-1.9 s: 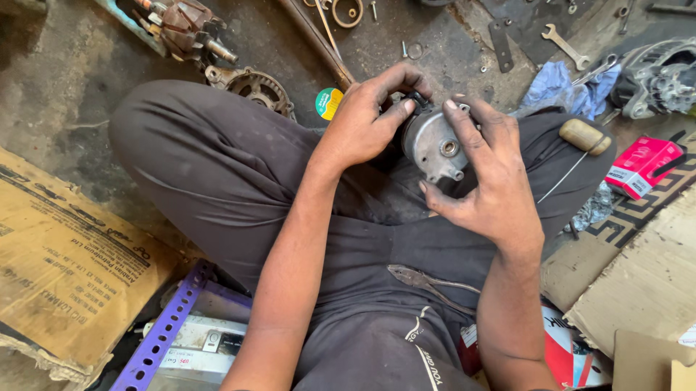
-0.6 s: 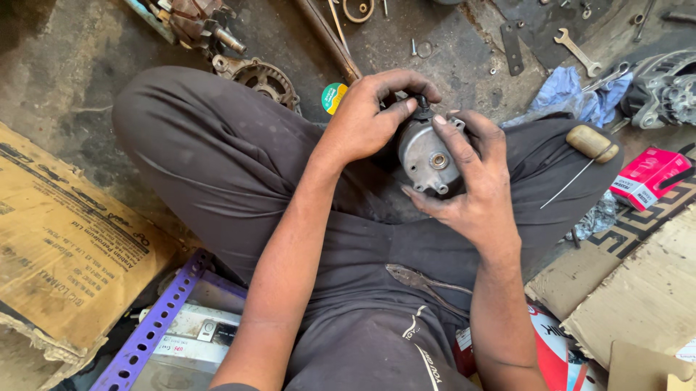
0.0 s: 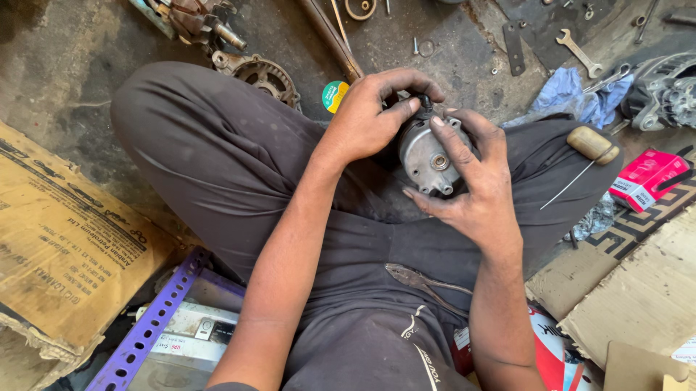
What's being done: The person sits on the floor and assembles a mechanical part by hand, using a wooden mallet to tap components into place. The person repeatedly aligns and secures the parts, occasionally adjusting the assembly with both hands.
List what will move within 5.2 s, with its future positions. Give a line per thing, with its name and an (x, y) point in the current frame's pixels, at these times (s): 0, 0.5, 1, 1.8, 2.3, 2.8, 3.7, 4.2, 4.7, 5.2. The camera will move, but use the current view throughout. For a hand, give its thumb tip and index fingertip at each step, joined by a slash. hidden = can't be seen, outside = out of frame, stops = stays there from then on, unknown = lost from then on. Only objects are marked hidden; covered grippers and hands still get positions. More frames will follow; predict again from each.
silver metal motor end cap: (434, 159) (433, 158) (435, 156) (436, 156) (440, 158) (474, 157) (547, 168) (574, 177) (563, 173) (554, 165)
black starter motor body: (398, 139) (398, 139) (400, 163) (397, 155) (399, 155) (417, 142) (430, 143) stops
left hand: (418, 105)/(435, 91) (417, 105)/(432, 91) (394, 194)/(423, 122) (404, 176)/(438, 113) (414, 166)/(436, 110) (414, 169)/(439, 101) (415, 170)/(432, 105) (417, 171)/(429, 113) (418, 172)/(418, 116) (417, 169)/(419, 115)
right hand: (410, 190)/(434, 123) (404, 194)/(438, 124) (405, 191)/(445, 121) (397, 197)/(488, 117) (402, 191)/(490, 128) (423, 189)/(527, 137) (523, 199)/(586, 149) (572, 209)/(604, 173) (557, 202)/(595, 169) (540, 193)/(594, 163)

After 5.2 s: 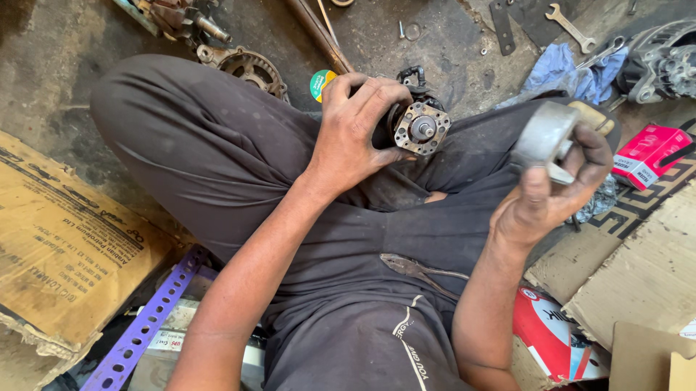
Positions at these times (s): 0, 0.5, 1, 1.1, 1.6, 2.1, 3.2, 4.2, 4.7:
silver metal motor end cap: (546, 140) (424, 137) (431, 131) (431, 131) (432, 133) (436, 135) (428, 132) (431, 140) (432, 136)
black starter motor body: (418, 126) (388, 125) (392, 128) (391, 129) (391, 135) (395, 139) (389, 136) (393, 142) (393, 140)
rusty metal pliers: (416, 269) (416, 269) (416, 269) (416, 269) (416, 269) (416, 269) (474, 160) (428, 265) (428, 265)
wooden-handled pick tool: (592, 117) (592, 117) (592, 117) (592, 117) (592, 117) (592, 117) (592, 117) (577, 115) (637, 152)
left hand: (408, 154)/(404, 97) (396, 129)/(405, 93) (408, 139)/(414, 82) (411, 143)/(415, 82) (412, 149)/(420, 86) (409, 164)/(428, 90) (403, 156)/(421, 89) stops
right hand: (531, 169)/(587, 137) (382, 164)/(442, 117) (387, 164)/(449, 113) (388, 167)/(449, 110) (391, 169)/(449, 112) (414, 183)/(473, 127) (484, 200)/(503, 165) (570, 138)/(620, 105) (533, 162)/(658, 153)

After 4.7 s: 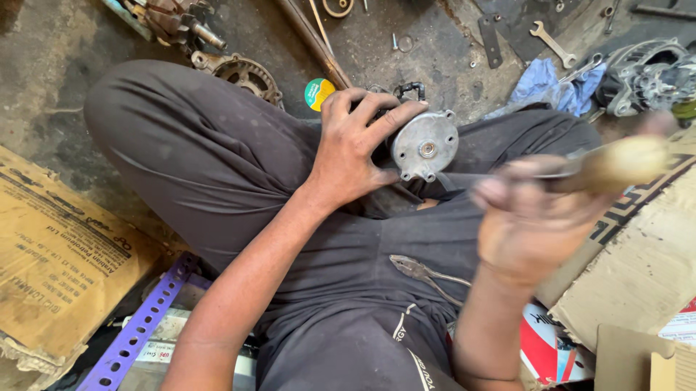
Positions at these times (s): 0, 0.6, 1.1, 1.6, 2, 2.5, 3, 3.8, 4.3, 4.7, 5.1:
silver metal motor end cap: (425, 146) (415, 146) (426, 137) (423, 141) (422, 138) (429, 142) (419, 129) (418, 140) (423, 143) (425, 132) (434, 79)
black starter motor body: (387, 149) (385, 152) (384, 146) (383, 145) (381, 143) (393, 150) (389, 143) (386, 152) (389, 154) (428, 166) (400, 162)
rusty metal pliers: (423, 272) (423, 272) (423, 272) (423, 272) (423, 272) (421, 272) (509, 192) (478, 147) (499, 136) (466, 158) (447, 161)
wooden-handled pick tool: (622, 165) (437, 143) (390, 197) (501, 184) (437, 202) (445, 196) stops
left hand: (397, 167)/(418, 104) (409, 166)/(421, 104) (405, 164)/(417, 100) (396, 164)/(414, 98) (407, 172)/(411, 94) (412, 177)/(421, 100) (401, 162)/(421, 92) (405, 168)/(422, 100) (407, 170)/(428, 103) (418, 172)/(425, 91) (451, 121)/(410, 41)
right hand: (522, 171)/(638, 164) (431, 163)/(471, 142) (406, 182)/(419, 182) (486, 170)/(545, 176) (460, 208)/(465, 170) (427, 305)/(442, 266) (481, 190)/(474, 154) (462, 166)/(452, 136) (476, 160)/(469, 119) (446, 169)/(453, 135) (427, 155)/(429, 133)

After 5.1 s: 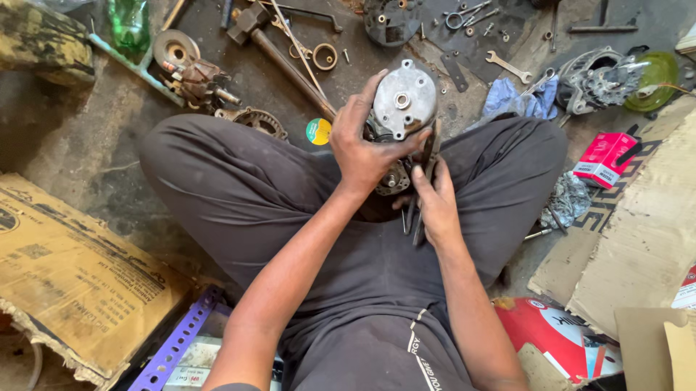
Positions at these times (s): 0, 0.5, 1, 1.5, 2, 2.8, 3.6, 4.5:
silver metal motor end cap: (405, 100) (369, 72) (383, 84) (381, 83) (410, 129) (408, 173) (446, 156) (484, 153)
black starter motor body: (393, 176) (413, 142) (414, 147) (413, 151) (433, 151) (416, 134) (398, 137) (411, 146)
rusty metal pliers: (428, 165) (441, 100) (467, 92) (449, 77) stops
left hand: (426, 131)/(380, 74) (395, 96)/(353, 58) (409, 113)/(358, 61) (407, 109)/(358, 59) (415, 170)/(404, 94) (389, 199)/(412, 136) (408, 168)/(406, 96) (417, 174)/(424, 105)
right hand: (417, 169)/(418, 152) (424, 102)/(422, 89) (466, 110)/(471, 78) (392, 178)/(430, 114) (404, 164)/(434, 108) (395, 210)/(433, 141) (437, 185)/(466, 131) (519, 175)/(478, 129)

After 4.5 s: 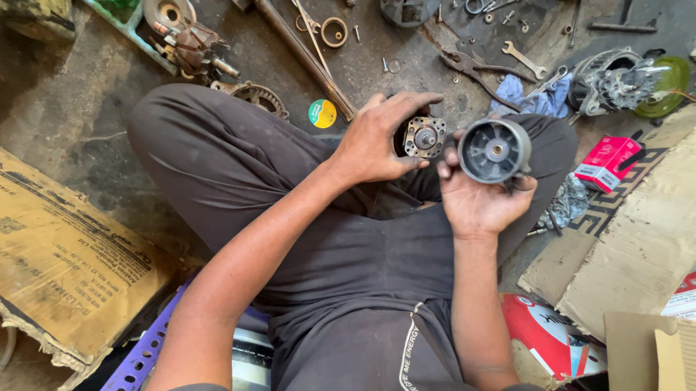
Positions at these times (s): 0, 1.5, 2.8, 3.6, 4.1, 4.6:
silver metal motor end cap: (495, 150) (427, 150) (443, 143) (430, 141) (427, 140) (425, 145)
black starter motor body: (422, 137) (397, 142) (404, 148) (399, 140) (398, 143) (396, 147)
left hand: (424, 166)/(440, 95) (413, 160)/(435, 95) (410, 171)/(433, 101) (411, 157)/(426, 96) stops
right hand: (530, 175)/(490, 124) (406, 178)/(444, 122) (421, 180)/(469, 113) (406, 178)/(446, 118) (398, 176)/(429, 117) (397, 177)/(425, 123)

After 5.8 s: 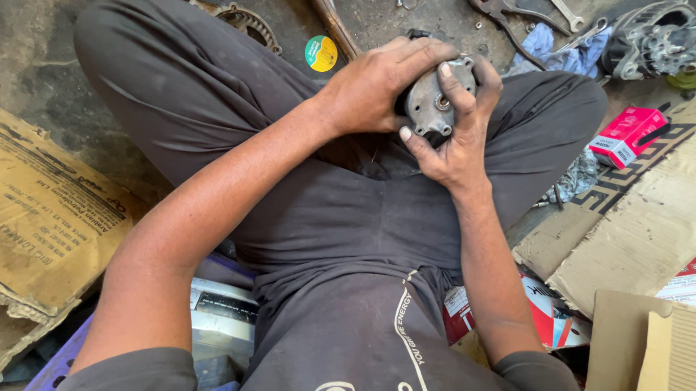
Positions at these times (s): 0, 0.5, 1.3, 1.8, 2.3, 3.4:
left hand: (413, 117)/(454, 48) (419, 115)/(447, 36) (422, 116)/(433, 57) (424, 119)/(435, 44) (417, 134)/(437, 55) (420, 129)/(442, 55)
right hand: (401, 131)/(445, 73) (405, 112)/(442, 65) (398, 131)/(433, 75) (404, 150)/(413, 150) (392, 163)/(399, 152) (453, 120)/(482, 111)

